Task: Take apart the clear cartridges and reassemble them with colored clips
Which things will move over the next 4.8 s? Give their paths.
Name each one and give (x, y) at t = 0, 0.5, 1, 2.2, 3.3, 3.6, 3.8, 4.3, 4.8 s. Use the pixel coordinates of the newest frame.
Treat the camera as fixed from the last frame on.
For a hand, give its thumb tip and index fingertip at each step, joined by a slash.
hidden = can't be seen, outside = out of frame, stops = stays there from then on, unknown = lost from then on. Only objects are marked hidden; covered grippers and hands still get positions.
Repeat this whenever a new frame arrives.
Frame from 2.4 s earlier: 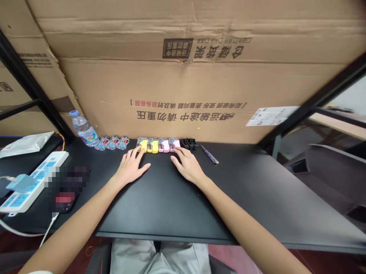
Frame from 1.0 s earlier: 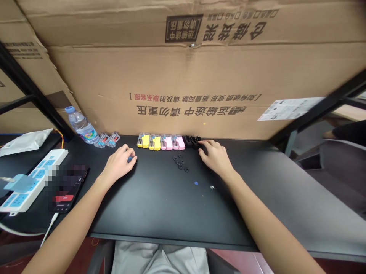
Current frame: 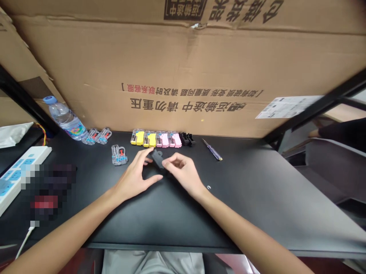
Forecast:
black plastic clip: (158, 159) (154, 170) (154, 171) (153, 172) (156, 168) (156, 169) (154, 171) stops
small black disc: hidden (175, 158) (164, 172) (157, 169) hidden hidden hidden hidden hidden
small black disc: hidden hidden hidden hidden hidden hidden hidden (172, 161) (161, 172)
left hand: (160, 175)/(155, 149) (152, 180)/(156, 161) (156, 182)/(155, 163) (156, 184)/(159, 164) (155, 172)/(157, 164) (158, 183)/(159, 153) (157, 181)/(159, 160) (157, 185)/(155, 162) (156, 183)/(155, 164)
right hand: (163, 160)/(168, 165) (176, 157)/(177, 159) (166, 173)/(163, 175) (158, 169)/(159, 169) (159, 173)/(157, 169) (156, 172)/(162, 177) (157, 173)/(160, 178) (173, 164)/(171, 162) (164, 177)/(159, 172)

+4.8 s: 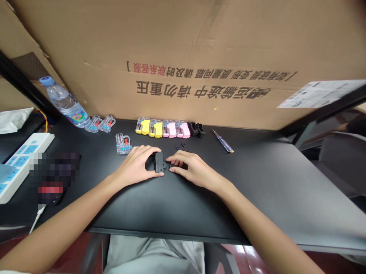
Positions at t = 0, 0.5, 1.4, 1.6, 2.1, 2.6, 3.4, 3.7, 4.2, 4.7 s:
small black disc: (168, 163) (166, 167) (163, 168) (163, 168) (163, 167) hidden hidden hidden hidden hidden
left hand: (162, 174)/(161, 154) (162, 173)/(163, 154) (162, 172)/(163, 153) (162, 171)/(164, 154) (163, 178)/(167, 156) (164, 175)/(167, 154) (164, 178)/(166, 157) (163, 179)/(166, 158) (160, 177)/(165, 152) (135, 153)/(128, 134)
right hand: (170, 168)/(165, 162) (167, 167)/(167, 167) (162, 168)/(165, 167) (162, 167)/(166, 167) (162, 165)/(165, 164) (163, 166)/(163, 167) (161, 175)/(163, 166) (160, 178)/(163, 164) (163, 171)/(161, 150) (163, 168)/(163, 158)

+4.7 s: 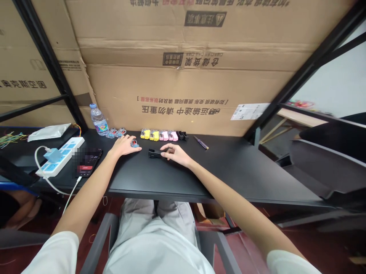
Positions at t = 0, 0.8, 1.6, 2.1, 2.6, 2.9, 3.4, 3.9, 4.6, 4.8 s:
clear cartridge with red trigger: (133, 143) (147, 148) (149, 145) (153, 146) stops
black plastic clip: (155, 154) (161, 154) (166, 150) (164, 149) stops
left hand: (142, 148)/(137, 138) (152, 152)/(148, 141) (153, 152)/(150, 137) (157, 154)/(156, 143) (158, 154)/(156, 144) (157, 154)/(156, 145) (158, 154)/(158, 144) stops
right hand: (161, 154)/(161, 151) (168, 148)/(163, 146) (163, 149)/(161, 147) (161, 149)/(161, 141) (161, 150)/(161, 145) (160, 151)/(161, 146) (161, 149)/(160, 145) (160, 150)/(160, 145) (162, 148)/(163, 143) (162, 148)/(163, 143)

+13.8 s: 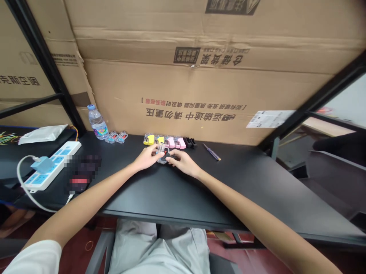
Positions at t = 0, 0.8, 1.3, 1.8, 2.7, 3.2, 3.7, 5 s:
right hand: (166, 159)/(168, 159) (170, 159)/(170, 160) (172, 158)/(172, 158) (174, 158)/(173, 157) (171, 155)/(173, 153) stops

